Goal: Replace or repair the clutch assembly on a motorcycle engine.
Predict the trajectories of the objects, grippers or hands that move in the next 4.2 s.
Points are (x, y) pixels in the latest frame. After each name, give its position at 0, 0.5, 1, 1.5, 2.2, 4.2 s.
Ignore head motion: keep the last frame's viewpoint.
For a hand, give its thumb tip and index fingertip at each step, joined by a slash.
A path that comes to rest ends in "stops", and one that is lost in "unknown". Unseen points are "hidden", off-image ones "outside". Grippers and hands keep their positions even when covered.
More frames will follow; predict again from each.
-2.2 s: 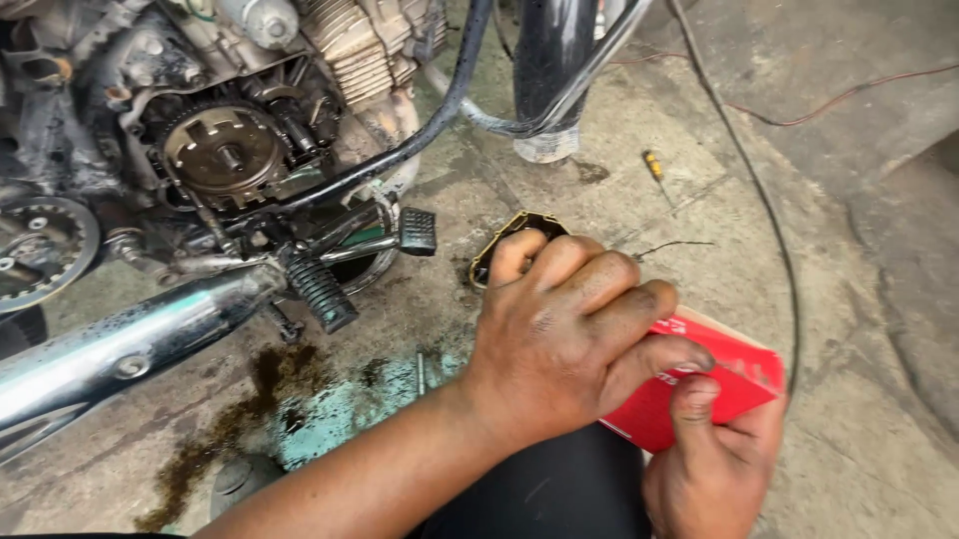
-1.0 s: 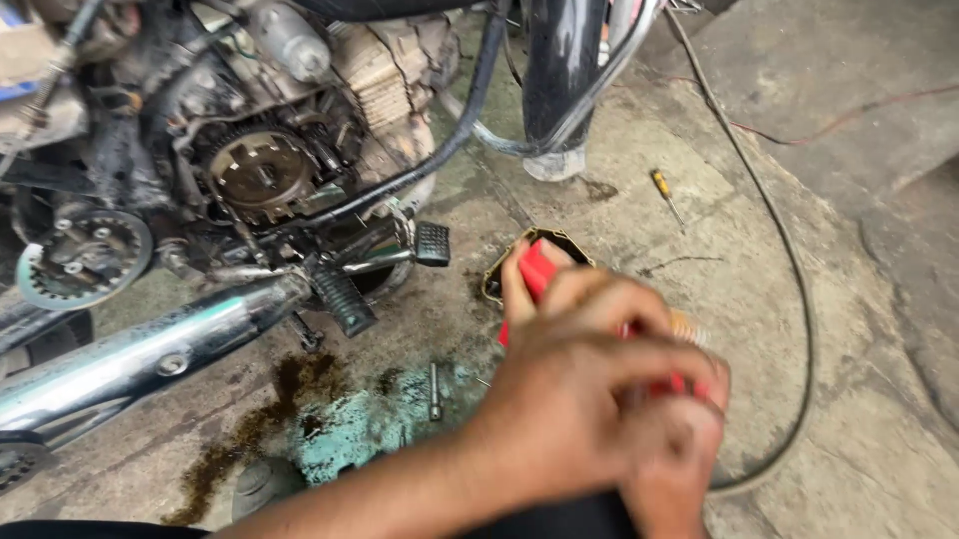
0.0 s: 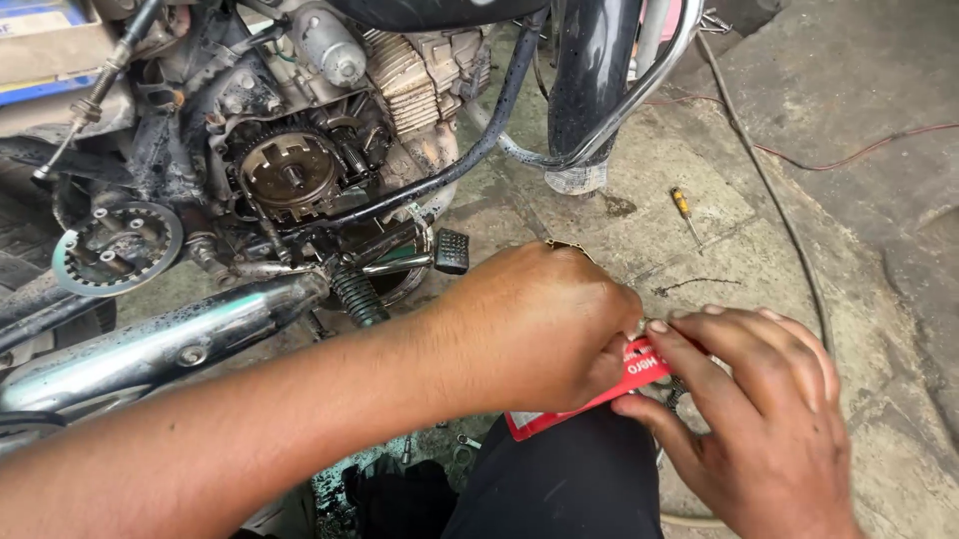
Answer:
red Hero parts box: (592, 389) (629, 405) (655, 381) (540, 398) (472, 341) (646, 265)
stack of grey clutch friction plates: hidden hidden hidden hidden (575, 371) (558, 262)
left hand: (606, 355)/(594, 341) (638, 364)/(611, 355) (623, 418)/(615, 380) (524, 288)/(554, 330) (445, 247)/(453, 275) (47, 395)/(147, 339)
right hand: (621, 409)/(657, 328) (655, 415)/(662, 349) (685, 439)/(696, 427) (610, 435)/(631, 413) (585, 424)/(572, 394) (614, 226)/(582, 241)

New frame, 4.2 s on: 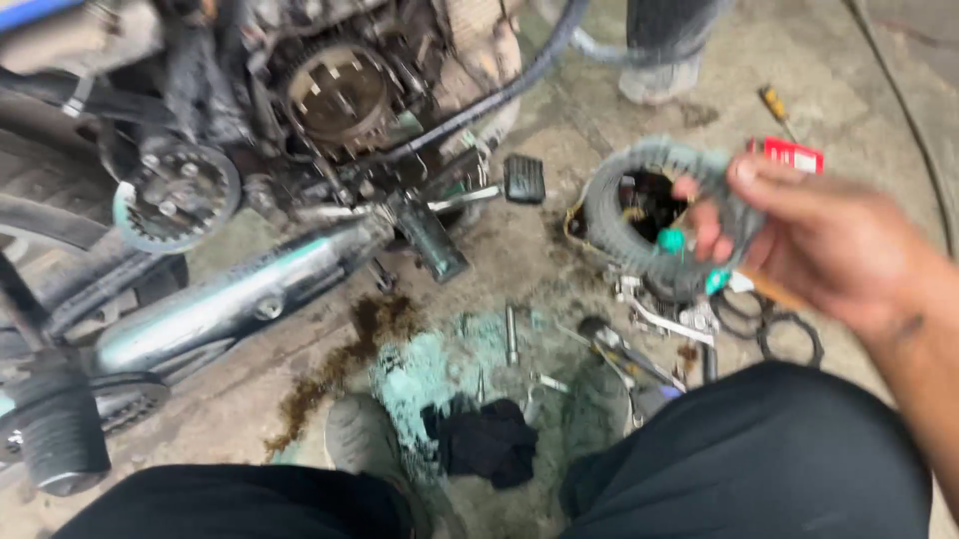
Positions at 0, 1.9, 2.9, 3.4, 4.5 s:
stack of grey clutch friction plates: (670, 217) (366, 322) (410, 361) (390, 382) hidden
grey clutch friction plate: hidden hidden (670, 347) (633, 429) (633, 429)
silver clutch hub with four holes: hidden (688, 347) (646, 428) stops
stack of toothed steel clutch plates: (87, 412) (87, 412) (87, 412) (87, 412) (148, 387)
left hand: (151, 402)/(233, 327) (362, 299)/(396, 265) (386, 327)/(422, 298) (381, 337)/(422, 321) (89, 423)/(77, 410)
right hand: (752, 172)/(702, 190) (731, 358)/(708, 302) (771, 300)/(755, 259) (725, 356)/(702, 319) (701, 349)/(674, 327)

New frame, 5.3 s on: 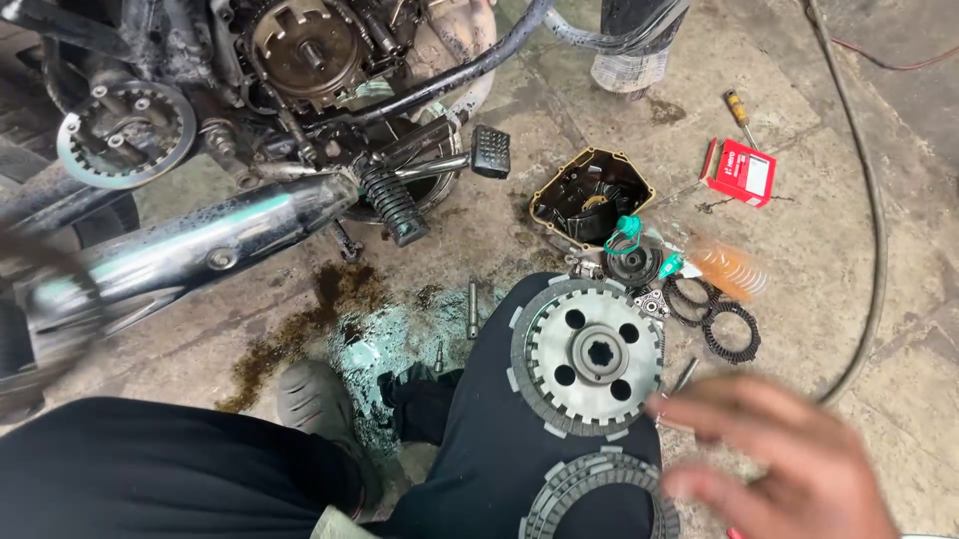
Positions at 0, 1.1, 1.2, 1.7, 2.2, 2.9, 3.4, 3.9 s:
stack of toothed steel clutch plates: (30, 322) (583, 288) (578, 283) (428, 212) (513, 259) (510, 262) (508, 270) (496, 264)
toothed steel clutch plate: hidden hidden (605, 289) (636, 343) (606, 344) stops
left hand: (118, 324)/(145, 309) (532, 265)/(531, 279) (528, 257)/(528, 273) (491, 229)/(478, 221) (561, 304)/(554, 285) (555, 309)/(552, 281) (551, 321)/(545, 298) (547, 324)/(533, 295)
right hand: (662, 483)/(654, 405) (675, 302)/(684, 256) (687, 298)/(690, 254) (642, 434)/(639, 422) (632, 460)/(604, 412) (622, 437)/(612, 412) (649, 423)/(642, 397) (624, 417)/(658, 358)

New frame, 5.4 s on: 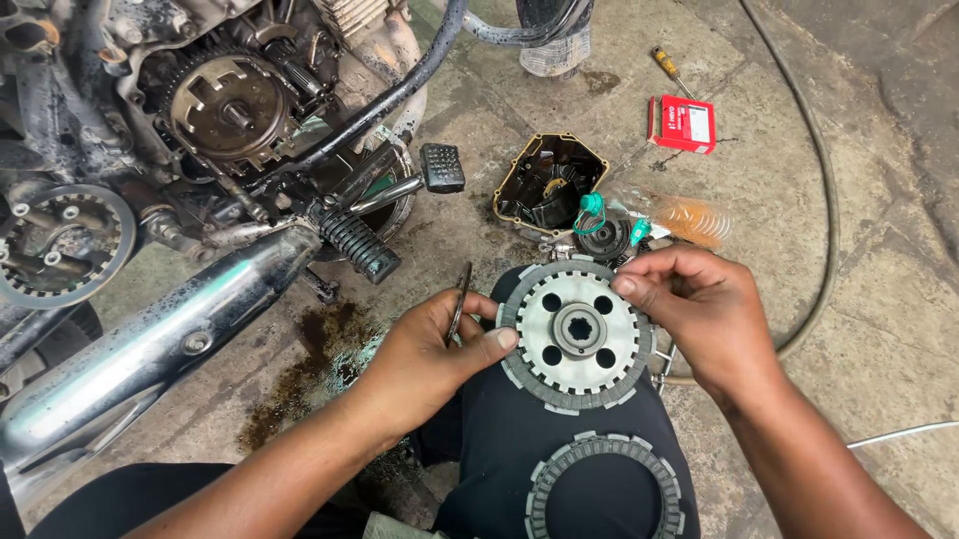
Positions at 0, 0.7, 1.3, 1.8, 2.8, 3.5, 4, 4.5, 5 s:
grey clutch friction plate: hidden hidden hidden hidden hidden hidden hidden (606, 497) (665, 379)
stack of toothed steel clutch plates: (458, 304) (442, 267) (420, 268) (453, 293) (466, 291) (464, 295) (436, 291) (450, 313) (407, 268)
toothed steel clutch plate: hidden (481, 269) (616, 349) (575, 337) stops
left hand: (511, 336)/(499, 322) (410, 246)/(458, 240) (417, 245)/(448, 243) (497, 331)/(494, 293) (513, 332)/(502, 310) (505, 338)/(495, 312) (410, 244)/(463, 261) (491, 339)/(484, 282) (431, 297)/(432, 241)
right hand: (629, 283)/(625, 273) (566, 247)/(563, 195) (659, 418)/(659, 416) (657, 309)/(642, 287) (628, 296)/(615, 281) (629, 305)/(614, 283) (669, 385)/(661, 373) (662, 491)/(663, 462) (753, 358)/(731, 325)

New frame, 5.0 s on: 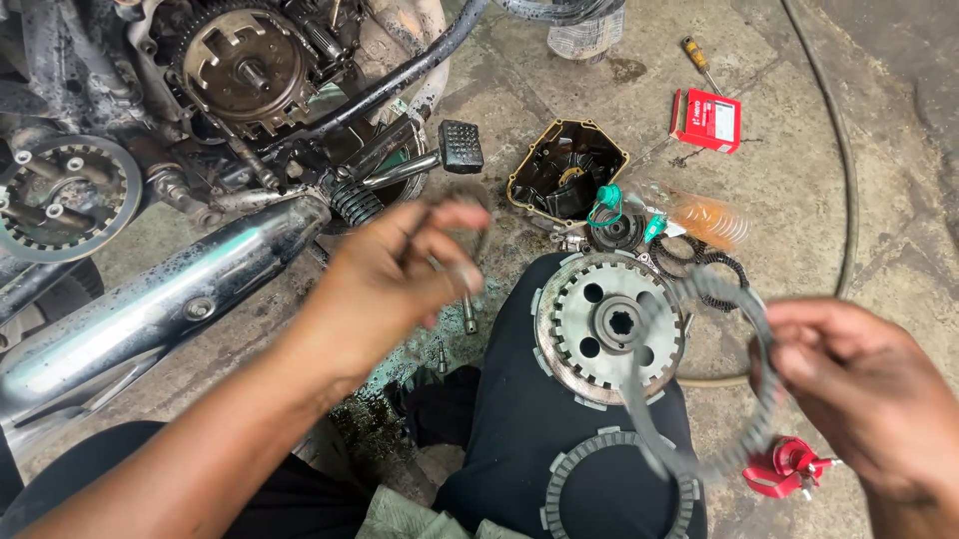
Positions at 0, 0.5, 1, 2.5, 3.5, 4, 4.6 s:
grey clutch friction plate: (701, 374) (606, 337) (599, 338) (599, 338) hidden hidden hidden
stack of toothed steel clutch plates: (447, 247) (382, 226) (415, 234) (614, 322) (610, 332) stops
left hand: (470, 278)/(472, 222) (341, 162)/(413, 191) (357, 163)/(438, 209) (534, 336)/(542, 277) (541, 375)/(536, 298) (543, 377)/(539, 295) (538, 375)/(546, 294)
right hand: (782, 360)/(761, 326) (685, 324)/(672, 296) (692, 353)/(682, 294) (665, 396)/(654, 376) (651, 420)/(621, 396) (642, 449)/(664, 314) (611, 423)/(659, 266)

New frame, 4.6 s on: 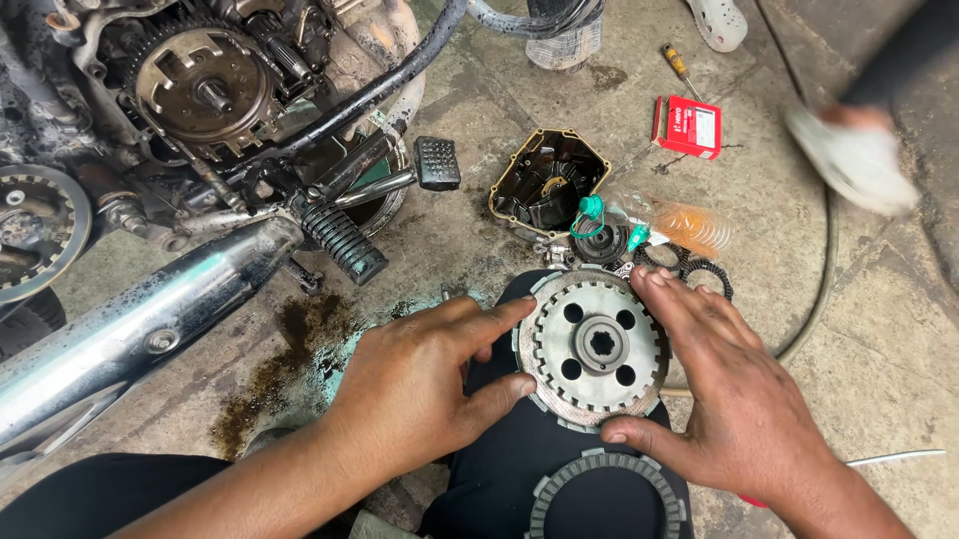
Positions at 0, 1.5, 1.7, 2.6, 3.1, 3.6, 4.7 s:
silver clutch hub with four holes: (599, 344) (613, 360) (634, 396) (636, 412) (629, 412) (484, 190) (264, 321)
left hand: (525, 392)/(533, 303) (535, 413)/(552, 301) (510, 433)/(564, 368) (503, 451)/(564, 402) (493, 445)/(555, 398) (360, 254)/(367, 146) (132, 303)/(229, 264)
right hand: (602, 439)/(652, 273) (704, 344)/(672, 301) (716, 397)/(712, 343) (702, 411)/(709, 359) (697, 413)/(707, 358) (601, 204)/(590, 137) (424, 147)/(410, 148)

